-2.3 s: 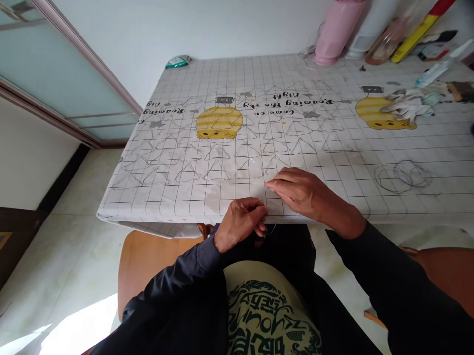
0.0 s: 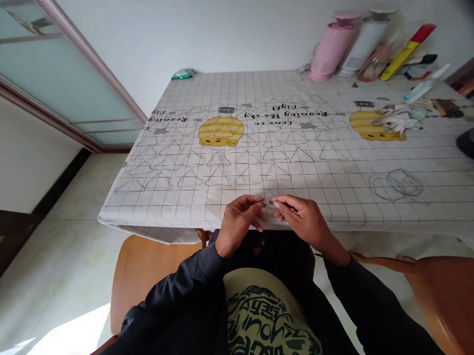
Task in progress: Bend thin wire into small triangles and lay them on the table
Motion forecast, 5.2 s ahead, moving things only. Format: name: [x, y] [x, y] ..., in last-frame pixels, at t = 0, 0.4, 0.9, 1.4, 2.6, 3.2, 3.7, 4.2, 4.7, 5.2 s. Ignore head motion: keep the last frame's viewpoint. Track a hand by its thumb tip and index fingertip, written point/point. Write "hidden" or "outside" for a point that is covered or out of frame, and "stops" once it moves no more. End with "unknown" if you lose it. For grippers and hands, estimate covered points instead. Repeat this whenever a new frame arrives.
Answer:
left hand: [266, 202]/[265, 202] [268, 196]/[268, 193] [265, 195]/[265, 201] [263, 206]/[266, 200] [258, 206]/[264, 199] [254, 215]/[258, 206] [264, 203]/[266, 205] [263, 206]/[266, 209] [259, 211]/[261, 201] [258, 217]/[262, 211]
right hand: [275, 204]/[269, 205] [275, 206]/[266, 209] [273, 212]/[260, 215] [275, 207]/[268, 211] [279, 200]/[284, 211] [276, 207]/[268, 202] [270, 217]/[262, 216] [270, 216]/[262, 216] [276, 211]/[268, 207] [280, 214]/[272, 210]

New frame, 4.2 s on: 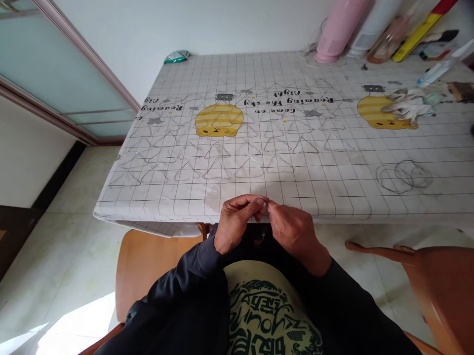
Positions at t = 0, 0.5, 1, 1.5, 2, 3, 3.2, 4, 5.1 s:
thin wire piece: [266, 203] [267, 203] [269, 204] [272, 207] [274, 202] [271, 206] [271, 209] [269, 217] [275, 219]
left hand: [263, 200]/[267, 203] [260, 205]/[261, 195] [259, 212]/[262, 205] [264, 205]/[267, 208] [257, 201]/[265, 203] [273, 206]/[275, 214] [275, 209]/[274, 217] [272, 217]/[273, 218] [267, 224]/[268, 226]
right hand: [271, 210]/[262, 210] [277, 205]/[268, 201] [281, 208]/[273, 204] [282, 206]/[275, 201] [289, 201]/[282, 199] [278, 205]/[275, 205] [271, 203]/[271, 209] [271, 204]/[271, 213] [283, 210]/[277, 208]

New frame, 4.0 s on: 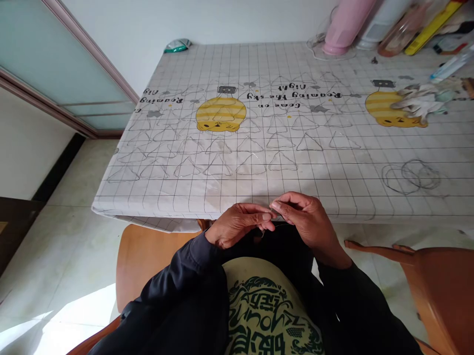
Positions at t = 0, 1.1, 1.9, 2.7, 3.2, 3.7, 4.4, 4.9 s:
thin wire piece: [271, 216] [277, 218] [282, 209] [283, 209] [285, 204] [315, 162] [315, 157] [315, 157]
left hand: [274, 216]/[275, 217] [268, 223]/[269, 224] [273, 207]/[274, 208] [275, 203]/[276, 206] [267, 201]/[267, 195] [255, 200]/[256, 193] [255, 202]/[258, 197] [257, 203]/[260, 198]
right hand: [274, 203]/[272, 212] [286, 209]/[279, 206] [293, 209]/[282, 200] [296, 211]/[282, 202] [302, 204]/[290, 196] [329, 161]/[319, 163] [353, 186]/[343, 188] [457, 188]/[453, 189]

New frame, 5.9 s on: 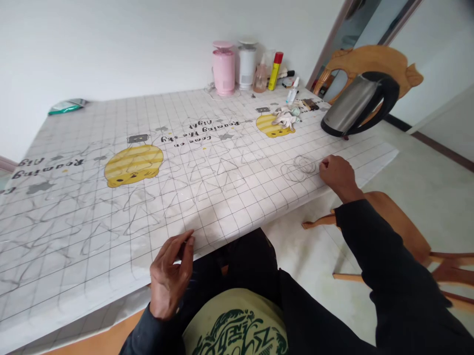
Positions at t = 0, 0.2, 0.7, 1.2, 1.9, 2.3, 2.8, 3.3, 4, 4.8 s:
thin wire piece: hidden hidden hidden hidden hidden hidden hidden [302, 171] [291, 175] [244, 196]
bunch of thin wire loops: [299, 168] [299, 168] [300, 167] [303, 167] [309, 165] [310, 163] [307, 165] [307, 161] [323, 148] [314, 157]
left hand: [193, 242]/[195, 235] [193, 241]/[196, 235] [193, 241]/[196, 234] [193, 242]/[196, 235] [194, 242]/[197, 234] [198, 240]/[200, 233] [290, 180]/[280, 175] [294, 169]/[298, 174] [282, 166]/[285, 172] [229, 200]/[240, 201]
right hand: [322, 164]/[320, 165] [314, 172]/[312, 172] [315, 170]/[311, 171] [308, 167]/[306, 169] [321, 155]/[323, 156] [324, 153]/[327, 154] [315, 153]/[322, 156] [316, 155]/[322, 158] [340, 143]/[339, 141] [254, 196]/[250, 198]

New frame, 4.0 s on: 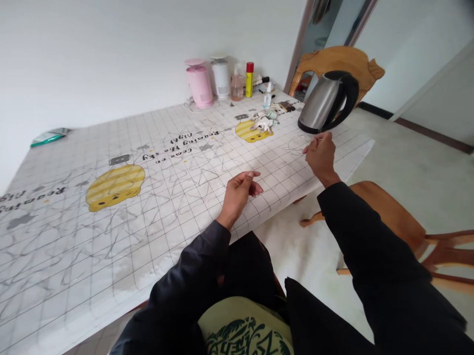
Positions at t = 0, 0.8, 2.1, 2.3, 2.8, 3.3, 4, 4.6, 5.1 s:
thin wire piece: [265, 178] [217, 205] [167, 243] [164, 236] [178, 250] [184, 268] [189, 269] [191, 267] [186, 258]
bunch of thin wire loops: [298, 147] [291, 156] stops
left hand: [255, 171]/[261, 176] [201, 211]/[215, 210] [154, 254]/[167, 247] [140, 254]/[155, 245] [160, 256]/[177, 249] [165, 256]/[180, 254] [174, 254]/[185, 248] [178, 249]/[190, 256] [181, 245]/[192, 252]
right hand: [313, 140]/[312, 139] [225, 205]/[224, 207] [179, 242]/[169, 240] [183, 234]/[175, 234] [177, 247]/[163, 245] [188, 247]/[169, 254] [187, 252]/[175, 245] [186, 246]/[170, 248] [190, 252]/[169, 255]

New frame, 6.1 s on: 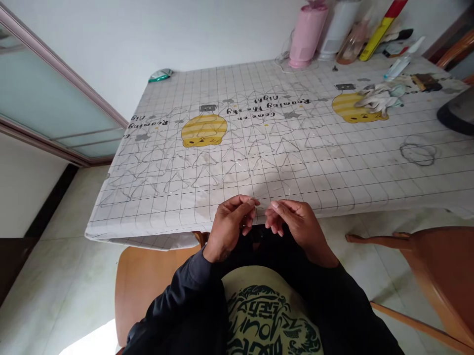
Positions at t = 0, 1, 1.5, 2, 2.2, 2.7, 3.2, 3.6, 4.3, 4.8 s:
thin wire piece: [267, 204] [254, 214] [251, 215] [248, 212] [248, 214] [253, 212] [248, 222] [260, 214] [267, 214] [265, 216]
left hand: [256, 199]/[259, 205] [243, 215]/[248, 221] [242, 215]/[245, 225] [234, 211]/[237, 220] [234, 210]/[237, 220] [249, 203]/[248, 189] [249, 199]/[254, 203] [250, 203]/[262, 205] [252, 193]/[262, 195] [261, 202]/[261, 214]
right hand: [271, 201]/[266, 215] [266, 203]/[262, 218] [263, 204]/[263, 223] [259, 204]/[260, 221] [262, 203]/[258, 212] [254, 206]/[256, 225] [255, 211]/[255, 226] [266, 205]/[267, 223] [275, 200]/[274, 218] [275, 202]/[277, 221]

